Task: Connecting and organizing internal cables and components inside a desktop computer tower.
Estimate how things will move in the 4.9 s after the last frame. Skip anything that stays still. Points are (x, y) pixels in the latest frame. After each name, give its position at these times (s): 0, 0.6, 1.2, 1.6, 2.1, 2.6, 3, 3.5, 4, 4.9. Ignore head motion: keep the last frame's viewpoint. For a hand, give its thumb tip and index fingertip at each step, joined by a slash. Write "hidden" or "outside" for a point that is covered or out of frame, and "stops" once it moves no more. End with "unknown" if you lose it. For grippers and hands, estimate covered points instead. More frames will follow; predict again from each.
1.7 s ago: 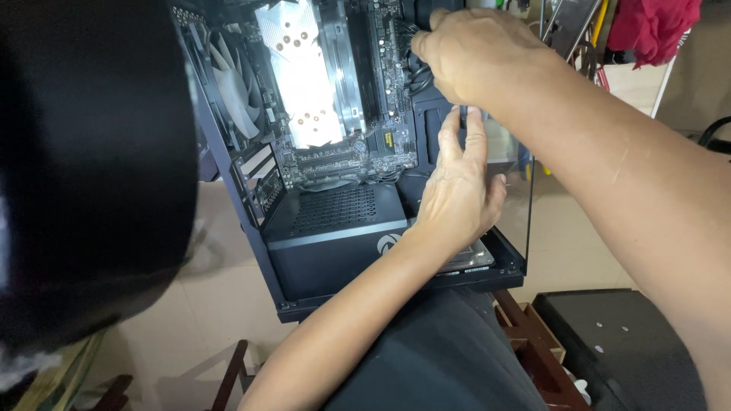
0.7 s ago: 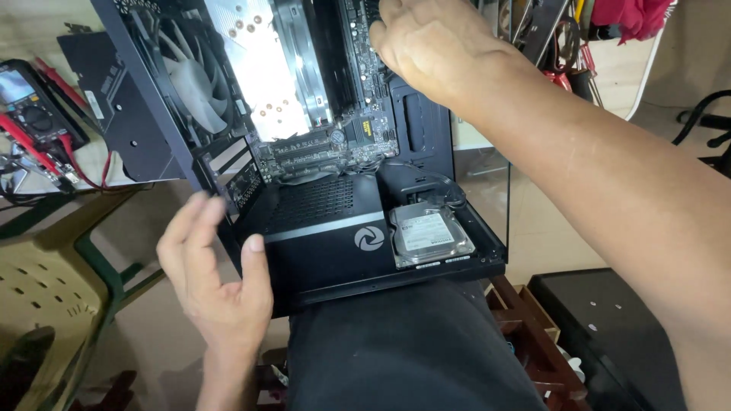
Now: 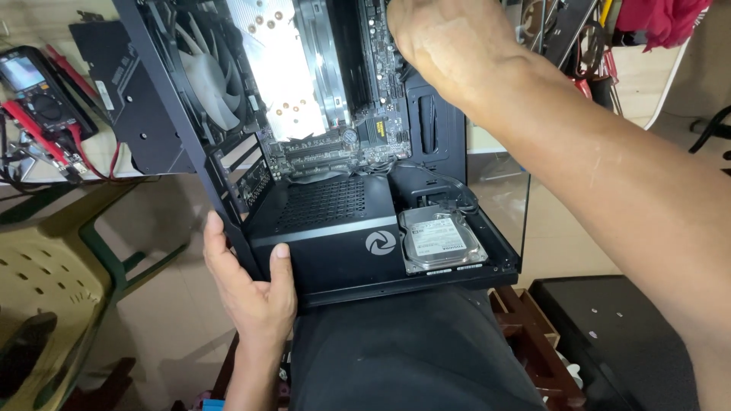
black cable with connector: (402, 59) (413, 52) (426, 63) (428, 75) (421, 73) (421, 75) (419, 69) (417, 75) (408, 85) (392, 63)
left hand: (278, 249)/(210, 221) (274, 244)/(209, 214) (265, 252)/(251, 232) (264, 254)/(244, 222) (264, 258)/(239, 226) (265, 258)/(241, 227) (259, 259)/(233, 224) (261, 251)/(230, 222) (431, 150)/(415, 108) (388, 95)/(384, 87)
right hand: (470, 24)/(449, 26) (460, 56)/(429, 26) (430, 95)/(442, 100) (407, 114)/(409, 102) (400, 95)/(403, 91) (402, 91)/(407, 101) (413, 136)/(412, 140) (417, 94)/(424, 88) (412, 90)/(406, 81) (410, 166)/(400, 127)

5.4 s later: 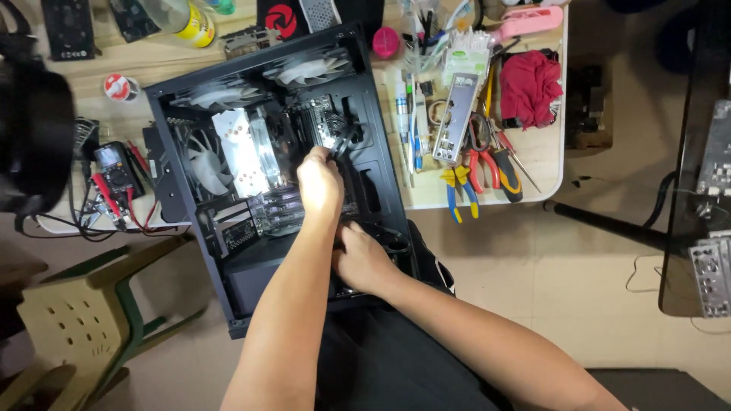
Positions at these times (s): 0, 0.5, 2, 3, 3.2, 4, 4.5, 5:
black open computer tower case: (286, 183) (287, 181) (282, 175) (258, 209) (239, 217) (240, 220) (239, 220) (247, 216)
left hand: (328, 163)/(330, 154) (330, 163)/(332, 157) (331, 164)/(331, 160) (292, 275)/(297, 256) (270, 287)/(276, 273) (253, 290)/(261, 283) stops
right hand: (340, 254)/(325, 239) (338, 260)/(325, 239) (337, 256)/(327, 243) (343, 169)/(352, 169) (344, 160)/(356, 159) (347, 164)/(351, 159) (345, 150)/(349, 146) (337, 142)/(345, 144)

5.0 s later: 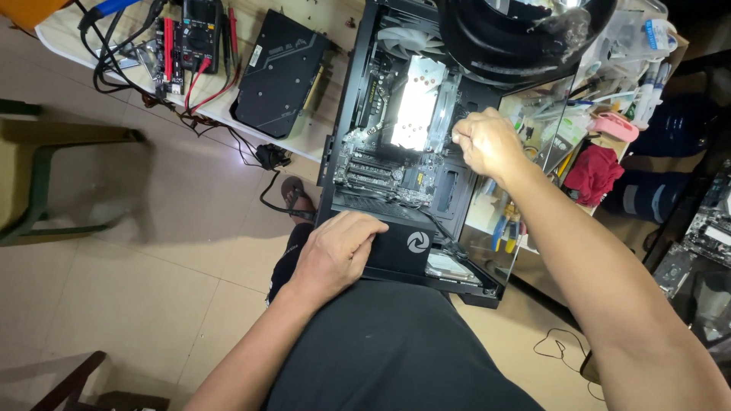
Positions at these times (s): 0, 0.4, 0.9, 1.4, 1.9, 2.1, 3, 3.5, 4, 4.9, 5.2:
black cable with connector: (455, 137) (469, 140) (468, 136) (464, 145) (468, 142) (471, 147) (466, 135) (461, 138) (456, 137) (473, 121) (480, 111)
left hand: (374, 232)/(386, 230) (373, 229)/(385, 229) (373, 230)/(385, 229) (376, 233)/(388, 230) (456, 176)/(448, 166) (462, 152)/(462, 152) (464, 144)/(467, 143) (457, 145)/(460, 149) (448, 147)/(450, 154) (465, 121)/(475, 121) (470, 109)/(480, 111)
right hand: (455, 136)/(457, 141) (480, 139)/(471, 141) (479, 134)/(473, 135) (472, 148)/(469, 146) (475, 146)/(475, 135) (491, 141)/(480, 141) (495, 138)/(481, 139) (476, 129)/(473, 130) (477, 120)/(473, 123) (490, 128)/(478, 125) (485, 115)/(482, 115)

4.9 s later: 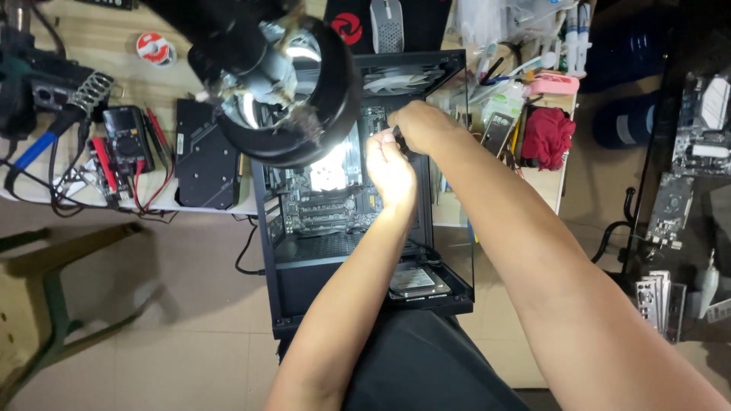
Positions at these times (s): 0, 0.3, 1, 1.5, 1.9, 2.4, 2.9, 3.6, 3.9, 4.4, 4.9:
black open computer tower case: (348, 192) (348, 192) (348, 192) (348, 192) (348, 192) (348, 192) (348, 192) (348, 192) (320, 197) (318, 199) (348, 185)
black cable with connector: (395, 135) (397, 124) (391, 154) (394, 154) (395, 150) (395, 158) (386, 165) (388, 161) (393, 160) (398, 156) (403, 151)
left hand: (386, 137)/(397, 134) (385, 126)/(396, 124) (376, 155)/(385, 148) (376, 155)/(384, 148) (378, 157)/(385, 150) (389, 171)/(392, 168) (377, 172)/(384, 164) (379, 207)/(387, 203) (317, 259)/(328, 249) (327, 268)/(325, 256) (278, 256)/(265, 242)
right hand: (412, 137)/(403, 135) (404, 125)/(404, 124) (406, 132)/(402, 114) (406, 130)/(401, 128) (407, 116)/(405, 117) (407, 151)/(413, 154) (395, 165)/(401, 162) (390, 169)/(400, 162) (398, 173)/(402, 166) (406, 163)/(406, 157) (430, 152)/(424, 158)

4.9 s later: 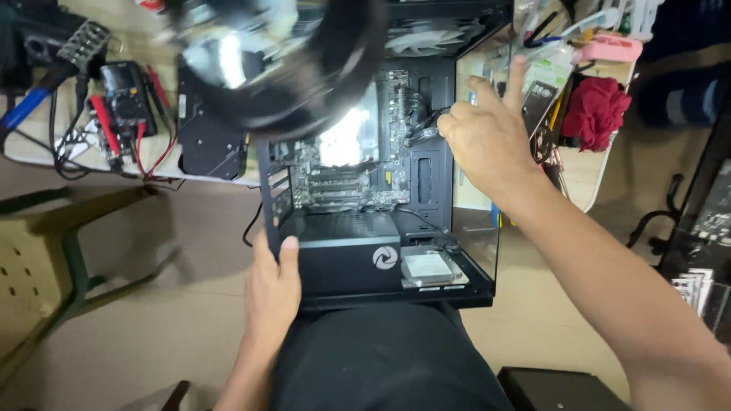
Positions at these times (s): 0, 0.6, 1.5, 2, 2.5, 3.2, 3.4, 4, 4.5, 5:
black cable with connector: (429, 129) (440, 111) stops
left hand: (287, 241)/(275, 224) (284, 228)/(271, 209) stops
right hand: (460, 132)/(452, 139) (453, 107)/(458, 109) (456, 103)/(454, 106) (452, 104)/(453, 112) (451, 109)/(453, 111) (449, 107)/(449, 108) stops

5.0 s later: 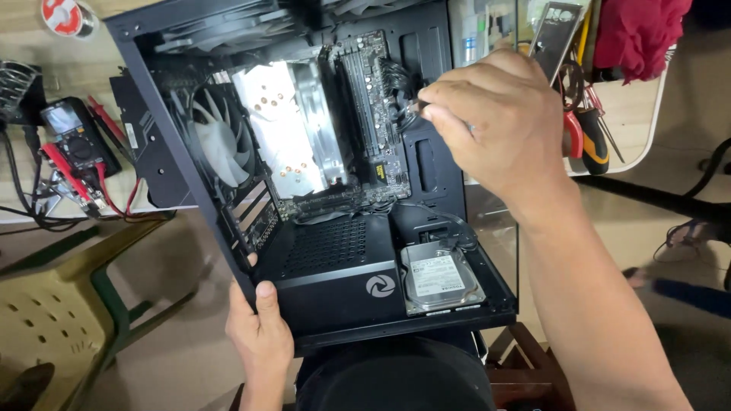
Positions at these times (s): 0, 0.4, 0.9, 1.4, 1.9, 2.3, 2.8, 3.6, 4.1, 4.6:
black open computer tower case: (337, 177) (337, 176) (341, 186) (339, 193) stops
black cable with connector: (411, 111) (411, 111) (408, 101) stops
left hand: (262, 285)/(250, 257) (260, 282)/(248, 256) (263, 282)/(250, 255) (295, 319)/(257, 296) (431, 222)/(434, 210) (405, 212)/(397, 146) (402, 212)/(392, 143) (402, 209)/(395, 143) stops
right hand: (428, 99)/(426, 99) (432, 97)/(430, 103) (423, 94)/(422, 89) stops

